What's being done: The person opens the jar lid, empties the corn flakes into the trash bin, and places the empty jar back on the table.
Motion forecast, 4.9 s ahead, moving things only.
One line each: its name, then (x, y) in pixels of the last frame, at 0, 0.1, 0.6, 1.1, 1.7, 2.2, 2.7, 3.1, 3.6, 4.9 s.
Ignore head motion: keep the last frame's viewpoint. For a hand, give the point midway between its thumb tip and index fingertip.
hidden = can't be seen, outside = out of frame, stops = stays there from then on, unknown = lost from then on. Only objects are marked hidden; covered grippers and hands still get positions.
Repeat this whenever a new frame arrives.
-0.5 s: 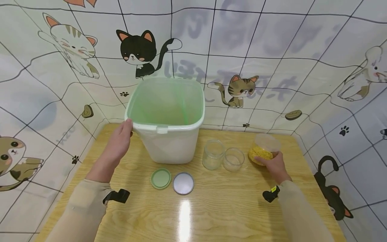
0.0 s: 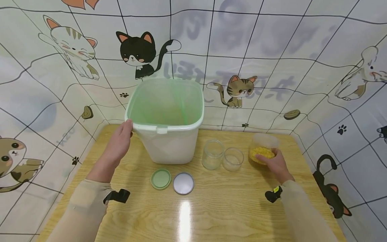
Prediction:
clear plastic corn flakes jar: (263, 150) (264, 149) (265, 143) (261, 142) (244, 152) (228, 166) (214, 176) (209, 180) stops
translucent plastic jar lid: (266, 141) (267, 140) (267, 133) (260, 131) (240, 142) (222, 157) (206, 171) (201, 175) stops
left hand: (134, 123) (135, 123) (134, 123) (127, 122) (152, 159) (173, 169) (195, 171) (202, 174) stops
right hand: (267, 152) (268, 151) (269, 144) (263, 143) (246, 154) (232, 166) (218, 176) (212, 181) stops

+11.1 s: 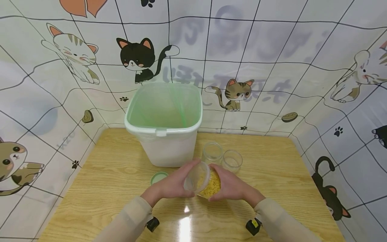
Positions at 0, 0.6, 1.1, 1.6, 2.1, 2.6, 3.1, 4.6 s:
translucent plastic jar lid: (197, 177) (198, 178) (198, 178) (197, 178) (197, 178) (198, 177) (192, 176) (151, 175)
left hand: (200, 177) (201, 179) (205, 177) (201, 178) (202, 177) (202, 176) (198, 175) (156, 175)

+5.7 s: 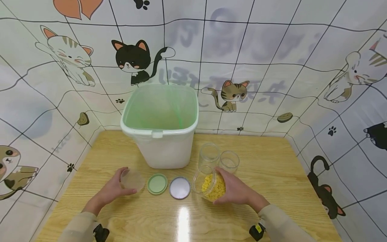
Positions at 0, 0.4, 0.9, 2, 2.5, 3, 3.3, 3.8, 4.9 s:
clear plastic corn flakes jar: (210, 184) (210, 184) hidden (224, 144) (223, 115) (215, 102) (209, 95) (203, 92) (197, 93)
left hand: (134, 178) (133, 184) (132, 185) (123, 126) (127, 123) stops

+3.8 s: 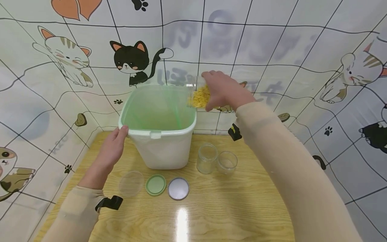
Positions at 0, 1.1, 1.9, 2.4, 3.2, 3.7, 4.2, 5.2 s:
clear plastic corn flakes jar: (201, 93) (195, 93) (191, 91) (191, 90) (189, 91) (188, 92) (185, 92) (182, 95)
right hand: (207, 91) (202, 93) (199, 91) (198, 89) (196, 87) (197, 87) (194, 86) (191, 87)

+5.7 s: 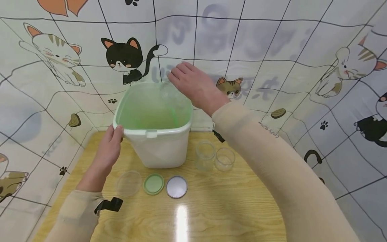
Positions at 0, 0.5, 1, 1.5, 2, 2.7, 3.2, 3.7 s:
clear plastic corn flakes jar: (176, 93) (185, 90) (208, 90) (230, 103) (244, 120) (251, 148) (252, 153) (250, 156)
right hand: (185, 84) (194, 82) (216, 89) (237, 105) (251, 124) (257, 149) (257, 154) (254, 158)

